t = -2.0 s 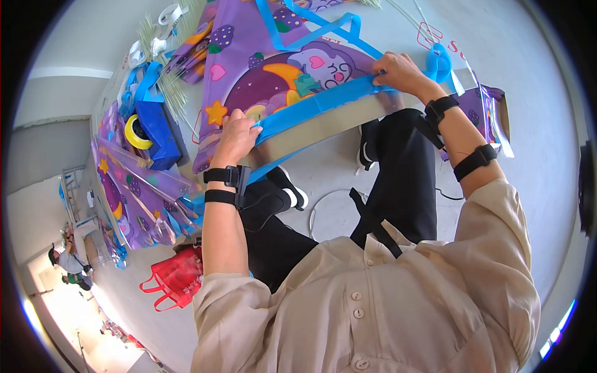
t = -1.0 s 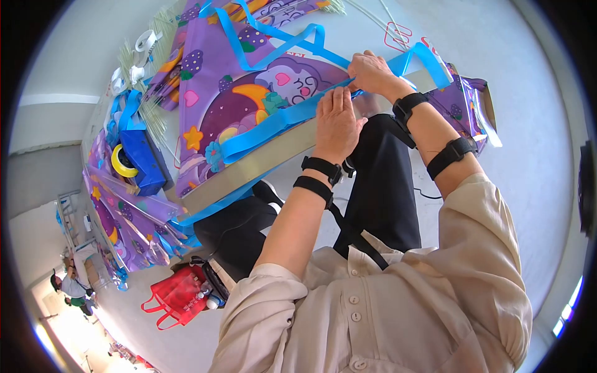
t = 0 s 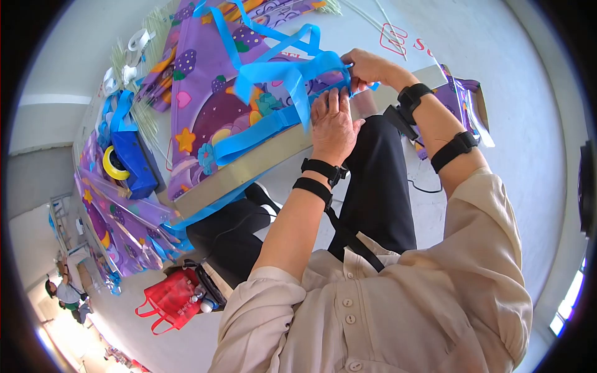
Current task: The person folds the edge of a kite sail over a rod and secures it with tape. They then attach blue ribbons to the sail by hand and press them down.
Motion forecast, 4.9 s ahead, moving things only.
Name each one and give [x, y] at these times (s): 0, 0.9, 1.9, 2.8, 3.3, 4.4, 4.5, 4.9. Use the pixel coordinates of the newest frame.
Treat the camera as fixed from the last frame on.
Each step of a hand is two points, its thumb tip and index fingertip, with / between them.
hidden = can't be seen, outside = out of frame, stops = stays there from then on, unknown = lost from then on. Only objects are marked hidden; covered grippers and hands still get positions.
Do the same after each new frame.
blue ribbon tail: [278, 119] [308, 109] [266, 122] [273, 116] stops
left hand: [360, 120]/[345, 93] [322, 86]/[327, 51] [215, 156]/[212, 151] [234, 158]/[222, 134] [223, 159]/[218, 147] [212, 151]/[208, 141] [217, 154]/[210, 143] [227, 161]/[214, 142]
right hand: [347, 71]/[338, 71] [340, 84]/[340, 84] [337, 86]/[341, 86] [340, 88]/[340, 84] stops

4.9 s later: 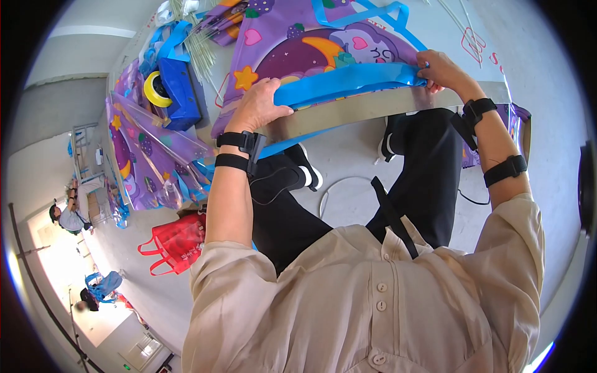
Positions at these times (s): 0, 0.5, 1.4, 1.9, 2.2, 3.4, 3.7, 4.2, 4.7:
blue ribbon tail: [347, 79] [351, 82] [343, 84] [341, 85] [350, 87] [339, 87] [341, 81] [338, 61] hidden
left hand: [290, 109]/[280, 86] [287, 103]/[276, 89] [278, 100]/[274, 94] [292, 95]/[292, 78] [358, 109]/[338, 76] [285, 115]/[276, 99] [278, 109]/[276, 97] [266, 84]/[269, 80] [267, 85]/[261, 89]
right hand: [421, 73]/[421, 68] [423, 75]/[425, 66] [370, 99]/[387, 63] [359, 107]/[362, 70] [360, 107]/[362, 70] [414, 89]/[404, 65] [413, 80]/[409, 62] [415, 65]/[413, 57] [408, 53]/[411, 54]

